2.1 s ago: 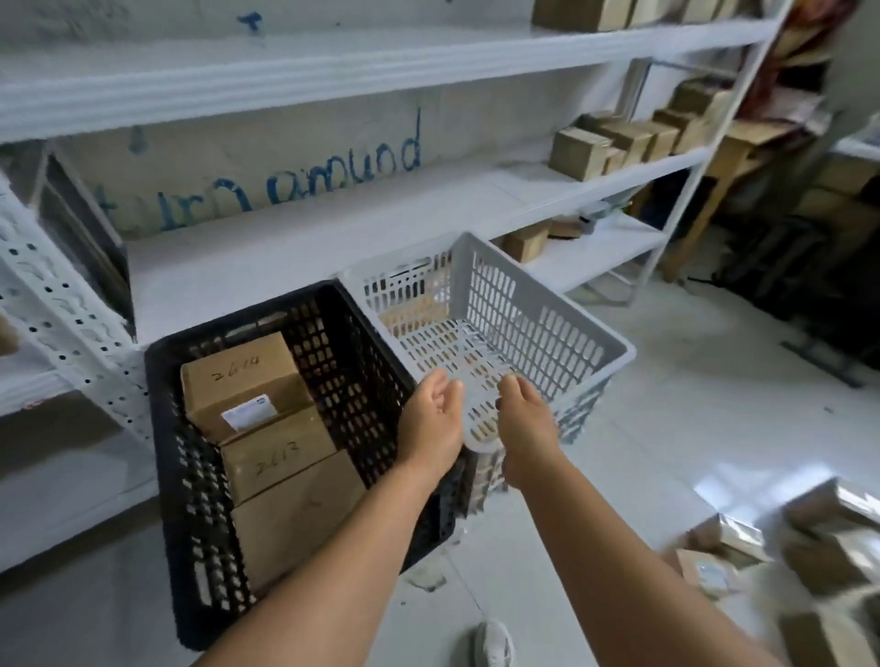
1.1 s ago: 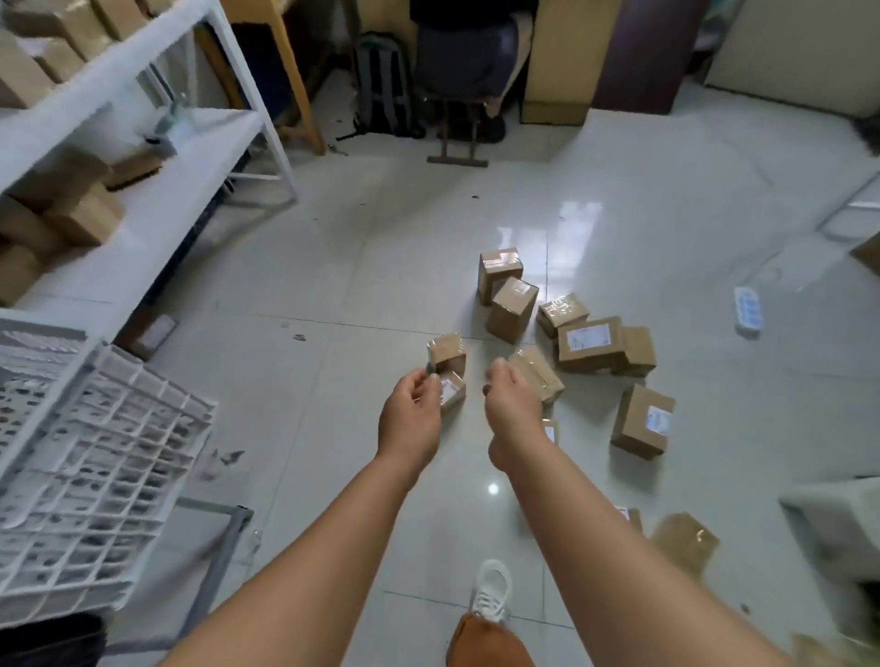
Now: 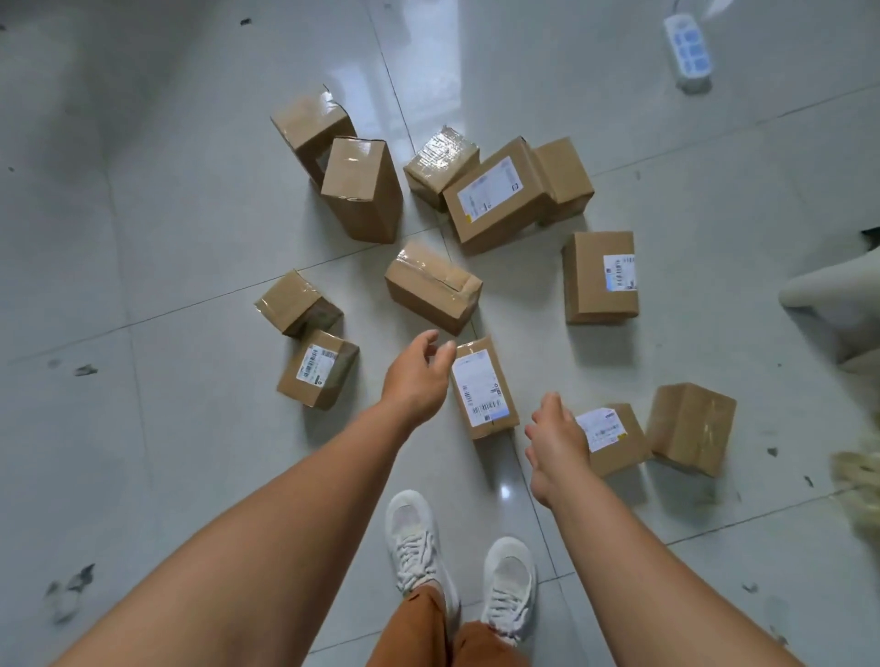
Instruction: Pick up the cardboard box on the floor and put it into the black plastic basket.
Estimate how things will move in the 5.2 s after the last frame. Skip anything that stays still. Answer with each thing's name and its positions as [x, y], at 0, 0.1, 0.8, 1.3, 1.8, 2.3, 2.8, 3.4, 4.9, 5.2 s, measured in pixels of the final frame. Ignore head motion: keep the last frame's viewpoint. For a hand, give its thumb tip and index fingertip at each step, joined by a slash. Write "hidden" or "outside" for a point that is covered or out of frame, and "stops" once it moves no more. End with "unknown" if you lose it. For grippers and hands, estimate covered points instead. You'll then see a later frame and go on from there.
cardboard box marked 2616: [483, 389] [483, 389] [481, 390] [474, 359] [339, 274] hidden hidden hidden hidden hidden
left hand: [450, 337]/[433, 325] [455, 341]/[439, 328] [478, 355]/[466, 350] [410, 294]/[416, 320] [87, 258]/[154, 258] unknown
right hand: [544, 400]/[530, 401] [537, 404]/[527, 410] [518, 408]/[502, 416] [549, 367]/[528, 370] [503, 240]/[514, 200] unknown

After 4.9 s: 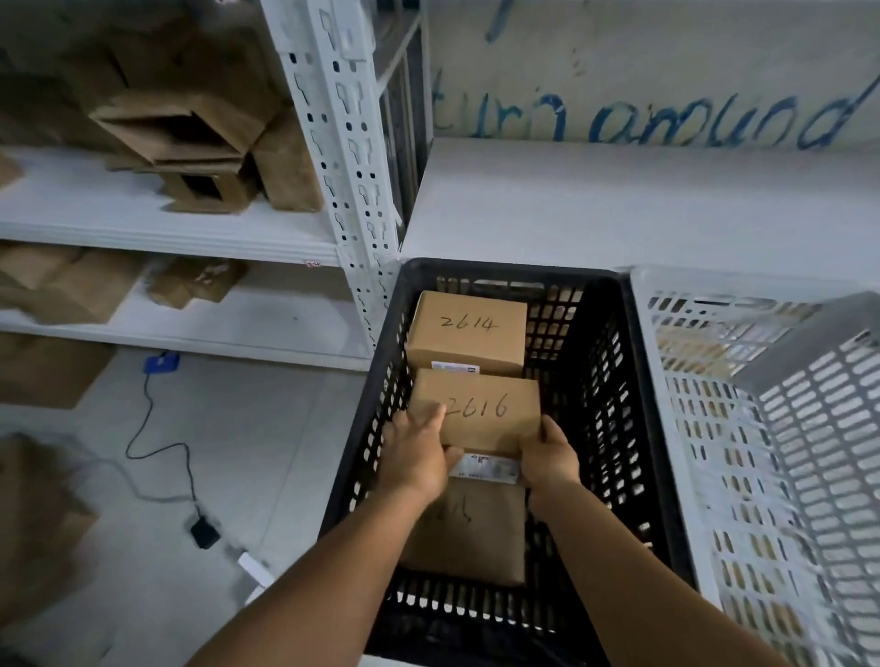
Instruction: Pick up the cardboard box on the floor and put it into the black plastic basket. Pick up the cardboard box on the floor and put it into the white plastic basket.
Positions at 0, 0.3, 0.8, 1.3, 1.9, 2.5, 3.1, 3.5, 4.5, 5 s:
cardboard box marked 2616: [476, 417] [462, 404] [462, 404] [457, 410] stops
left hand: [459, 443]/[440, 396] [437, 426]/[436, 382] [447, 420]/[439, 376] [526, 486]/[509, 436] outside unknown
right hand: [531, 434]/[542, 416] [512, 424]/[522, 403] [512, 422]/[533, 398] [624, 513]/[632, 478] outside unknown

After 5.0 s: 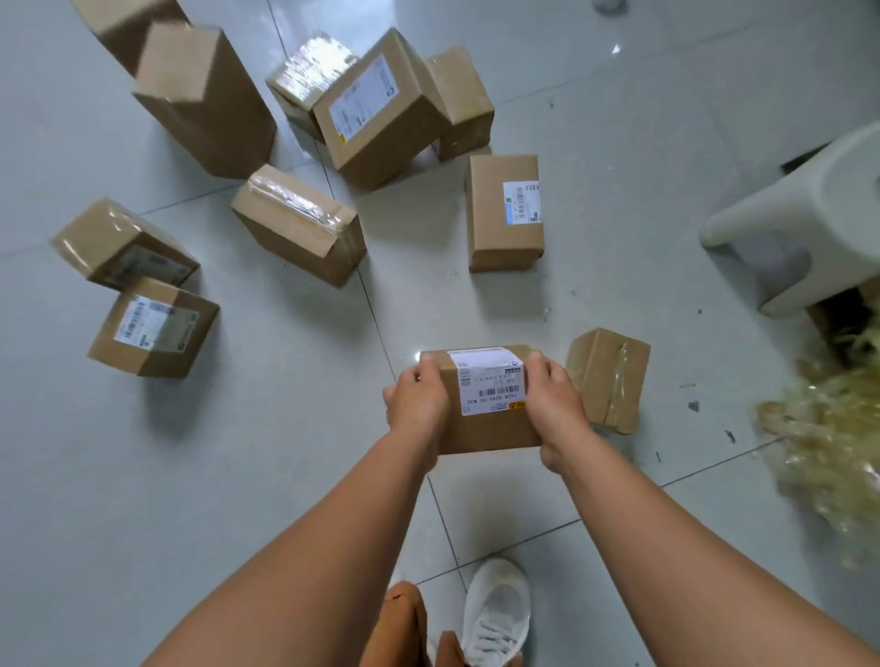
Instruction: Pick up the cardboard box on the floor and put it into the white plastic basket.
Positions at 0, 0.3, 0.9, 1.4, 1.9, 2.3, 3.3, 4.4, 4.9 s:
cardboard box with white and yellow label: [483, 399] [469, 378] hidden hidden hidden hidden hidden hidden hidden
left hand: [417, 356]/[427, 369] [355, 302]/[378, 313] unknown
right hand: [535, 349]/[519, 361] [585, 281]/[540, 319] unknown

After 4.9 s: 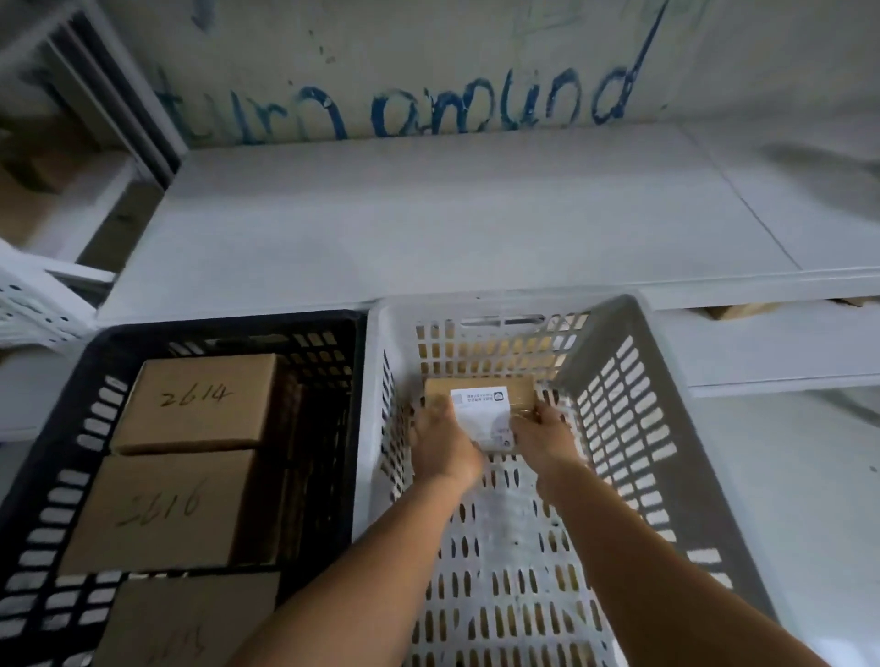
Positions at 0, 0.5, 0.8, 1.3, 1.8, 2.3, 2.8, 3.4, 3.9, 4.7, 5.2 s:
cardboard box with white and yellow label: [480, 411] [440, 408] [440, 406] [443, 386] stops
left hand: [467, 441]/[446, 393] [454, 421]/[433, 386] [462, 423]/[434, 379] [536, 457]/[511, 418] outside unknown
right hand: [517, 423]/[525, 400] [487, 401]/[482, 398] [500, 388]/[504, 387] [643, 475]/[611, 449] outside unknown

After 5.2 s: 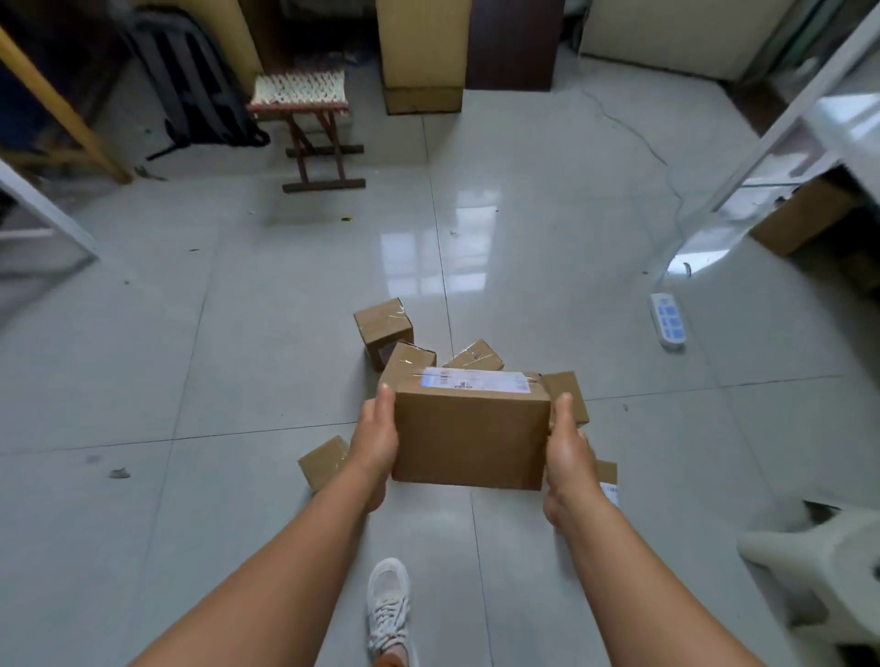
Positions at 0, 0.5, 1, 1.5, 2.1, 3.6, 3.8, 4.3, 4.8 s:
taped cardboard box with long white label: [470, 429] [412, 466] outside hidden hidden outside outside outside outside
left hand: [380, 379]/[394, 391] [192, 442]/[289, 463] unknown
right hand: [562, 393]/[536, 413] [562, 402]/[498, 432] [28, 610]/[105, 583] unknown

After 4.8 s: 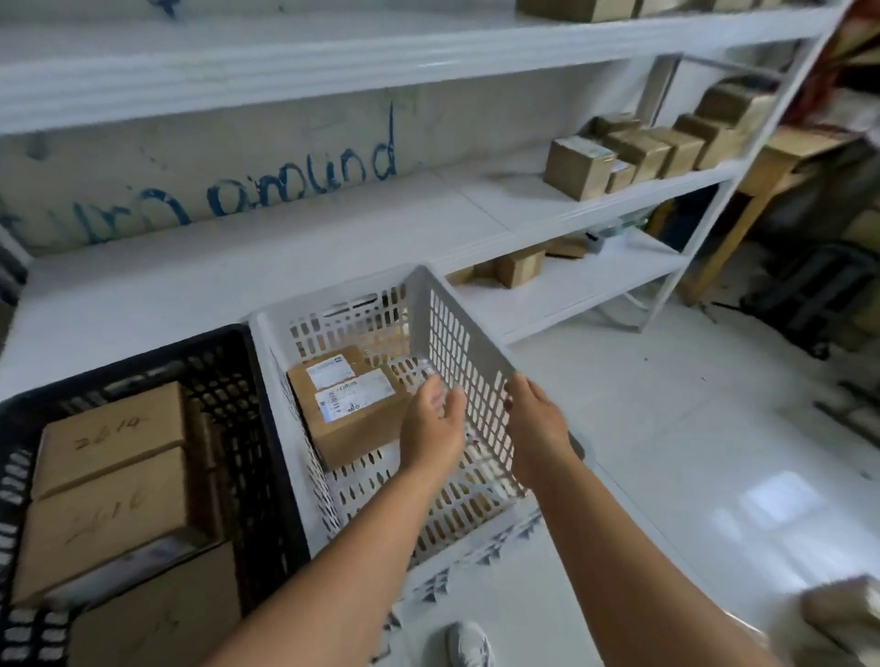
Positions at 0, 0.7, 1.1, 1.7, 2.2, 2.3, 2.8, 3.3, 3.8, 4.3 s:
small cardboard box with barcode label: outside outside outside outside outside outside outside [749, 645] [832, 606] [796, 509]
left hand: [458, 382]/[439, 368] [851, 598]/[807, 564] outside [794, 663]/[750, 661] [691, 641]/[669, 639] [684, 643]/[663, 648] [673, 633]/[667, 649] [732, 600]/[735, 628] [829, 570]/[838, 602] [822, 528]/[830, 506]
right hand: [515, 379]/[499, 380] outside outside outside outside outside outside [875, 651]/[849, 663] outside outside

